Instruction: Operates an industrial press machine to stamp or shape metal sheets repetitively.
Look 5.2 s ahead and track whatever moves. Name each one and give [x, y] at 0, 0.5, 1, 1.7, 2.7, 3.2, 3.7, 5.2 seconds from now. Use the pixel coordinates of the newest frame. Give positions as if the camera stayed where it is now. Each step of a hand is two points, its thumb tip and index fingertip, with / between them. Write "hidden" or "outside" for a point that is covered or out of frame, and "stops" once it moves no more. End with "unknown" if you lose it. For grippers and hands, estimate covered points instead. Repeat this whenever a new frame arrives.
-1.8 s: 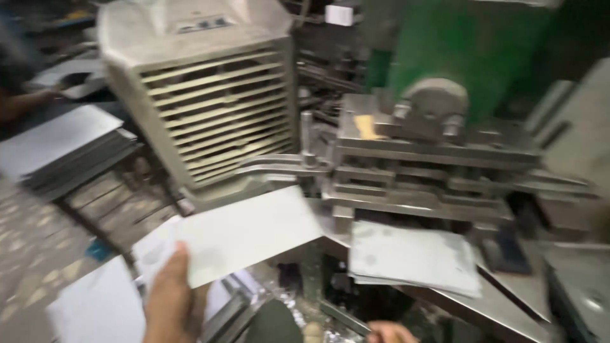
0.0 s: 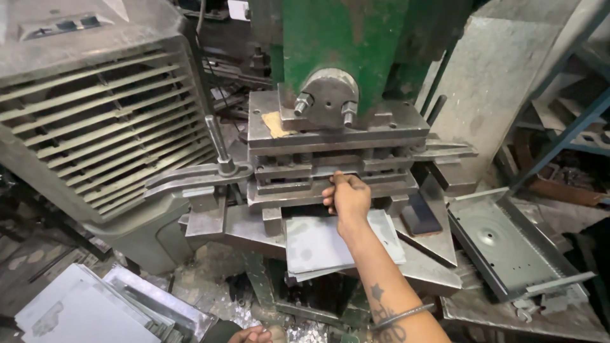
flat grey metal sheet: [334, 171] [341, 173] [340, 182] [331, 243] [331, 243] [331, 243] [331, 243] hidden
flat grey metal sheet: [81, 311] [81, 311] [81, 311] [81, 311] [322, 195] [321, 172] [328, 172] [335, 239]
right hand: [339, 175]/[331, 181] [342, 173]/[333, 181] [341, 188]/[337, 187] [333, 277]/[326, 294] [327, 217]/[318, 219] [320, 177]/[313, 175] [334, 175]/[324, 179] [341, 261]/[336, 281]

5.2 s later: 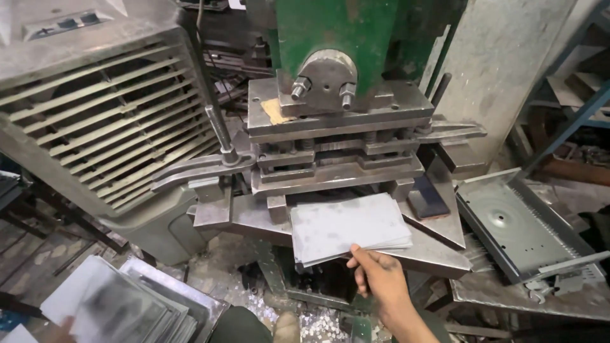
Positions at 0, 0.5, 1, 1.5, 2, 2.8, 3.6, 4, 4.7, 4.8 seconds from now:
flat grey metal sheet: [110, 305] [340, 187] [341, 159] [339, 159] [344, 166] [346, 228] stops
flat grey metal sheet: [74, 292] [74, 292] [74, 292] [74, 292] [74, 292] [186, 246] [325, 162] [328, 164] [332, 159] [330, 156]
left hand: [44, 332]/[50, 312] [288, 204]/[298, 200] [237, 218]/[249, 210] [159, 310]/[120, 286] outside/[137, 319] [169, 291]/[139, 290] [211, 252]/[223, 243] [162, 301]/[138, 285] [159, 311]/[137, 291] [157, 310]/[136, 292]
right hand: [356, 248]/[352, 267] [342, 219]/[336, 221] [328, 161]/[323, 163] [343, 161]/[335, 166] [350, 171]/[343, 171] [349, 255]/[341, 266] [328, 168]/[322, 171] [330, 171]/[325, 174] [330, 164]/[327, 165] [335, 163]/[330, 162]

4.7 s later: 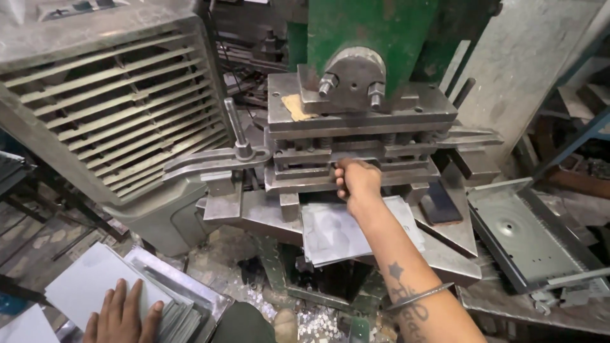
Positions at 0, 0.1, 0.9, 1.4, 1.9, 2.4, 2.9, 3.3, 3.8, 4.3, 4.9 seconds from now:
flat grey metal sheet: [353, 159] [350, 156] [353, 156] [356, 161] [360, 231] stops
flat grey metal sheet: [103, 288] [103, 288] [103, 288] [103, 288] [103, 288] [80, 289] [361, 196] [375, 169] [358, 158] [351, 156] [351, 159]
left hand: [159, 306]/[137, 286] [158, 306]/[135, 286] [158, 304]/[135, 285] [161, 303]/[138, 282] [172, 319]/[136, 288] [87, 300]/[86, 293] [293, 186]/[305, 189] [275, 215]/[290, 209] [152, 290]/[139, 283] [136, 300]/[131, 296] [138, 298]/[130, 306]
right hand: [342, 163]/[339, 164] [348, 163]/[343, 161] [358, 160]/[348, 166] [359, 164]/[352, 167] [358, 248]/[352, 251] [361, 259]/[355, 279] [356, 221]/[347, 225] [353, 171]/[347, 172] [342, 165]/[337, 169] [356, 162]/[346, 169] [357, 161]/[346, 166]

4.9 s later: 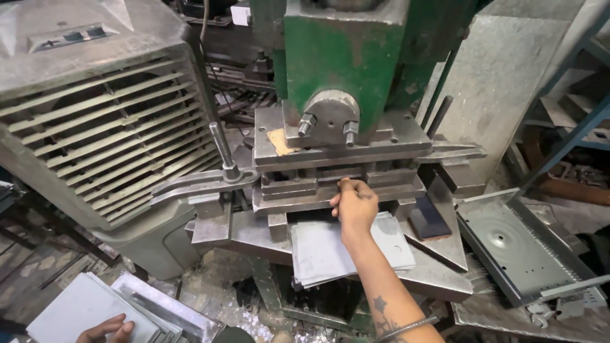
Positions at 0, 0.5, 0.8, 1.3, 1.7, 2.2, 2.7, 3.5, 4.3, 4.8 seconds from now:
flat grey metal sheet: [339, 178] [346, 187] [345, 245] [350, 250] stops
left hand: [129, 323]/[121, 333] [139, 319]/[132, 328] [208, 309]/[204, 302] outside outside outside outside outside outside [329, 321]/[312, 329]
right hand: [347, 180]/[336, 185] [347, 201]/[345, 203] [354, 269]/[345, 279] [393, 337]/[388, 315] [394, 339]/outside outside outside/[388, 338] outside/[386, 330] outside/[391, 336] [423, 276]/[420, 290]

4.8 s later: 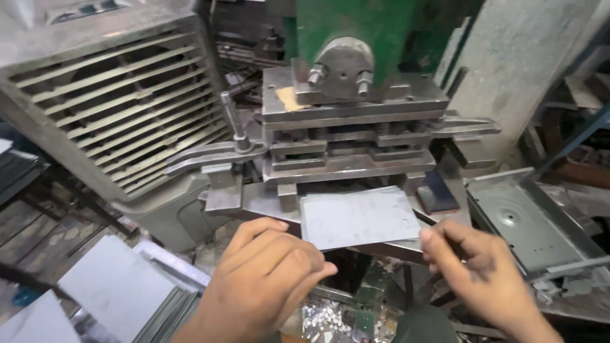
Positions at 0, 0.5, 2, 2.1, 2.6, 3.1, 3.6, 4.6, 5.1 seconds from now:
flat grey metal sheet: [117, 287] [117, 287] [329, 153] [327, 155] [344, 145] [344, 141] [346, 145] [345, 157] [352, 217]
left hand: [329, 271]/[313, 278] [179, 341]/[139, 302] [246, 229]/[261, 223] [219, 247]/[232, 240] [163, 292]/[139, 277] [161, 291]/[139, 278] [162, 291]/[140, 278] [164, 290]/[141, 278] [148, 299]/[131, 275]
right hand: [425, 241]/[423, 254] [406, 264]/[407, 264] [350, 158]/[342, 160] [343, 160]/[335, 163] [345, 155]/[337, 154] [353, 154]/[344, 153] [354, 155]/[346, 155] [352, 172]/[348, 174] [362, 244]/[356, 262]

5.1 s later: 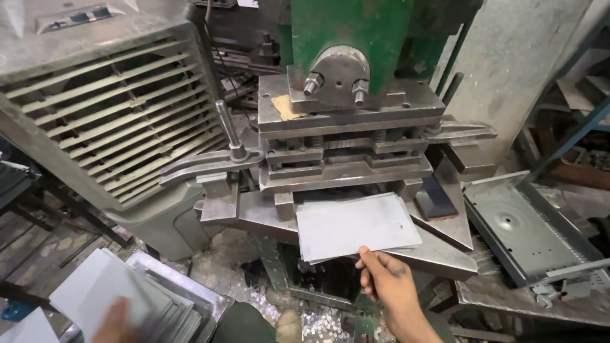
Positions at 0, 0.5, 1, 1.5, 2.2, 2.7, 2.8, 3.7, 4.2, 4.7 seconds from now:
flat grey metal sheet: [357, 227] [369, 222] [369, 222] [369, 222] [369, 222] [369, 222] [369, 222] hidden hidden hidden
flat grey metal sheet: [105, 293] [326, 207] [341, 157] [347, 152] [349, 155] [354, 172] [359, 201] [357, 228] stops
flat grey metal sheet: hidden [111, 289] [111, 289] [111, 289] [111, 289] [111, 289] [111, 289] [55, 291] [107, 293] [323, 197]
left hand: [147, 307]/[130, 282] [262, 210]/[275, 211] [275, 199]/[295, 202] [161, 284]/[165, 281] [156, 293]/[156, 292] [154, 296]/[154, 293] [156, 292]/[155, 291] [87, 323]/[76, 293] outside/[141, 307] [250, 220]/[252, 210]
right hand: [364, 249]/[358, 268] [338, 244]/[328, 235] [343, 162]/[334, 166] [355, 153]/[348, 157] [350, 157]/[344, 160] [352, 192]/[348, 196] [357, 227]/[353, 231] [359, 271]/[350, 286] [355, 280]/[347, 293] [336, 252]/[328, 236]

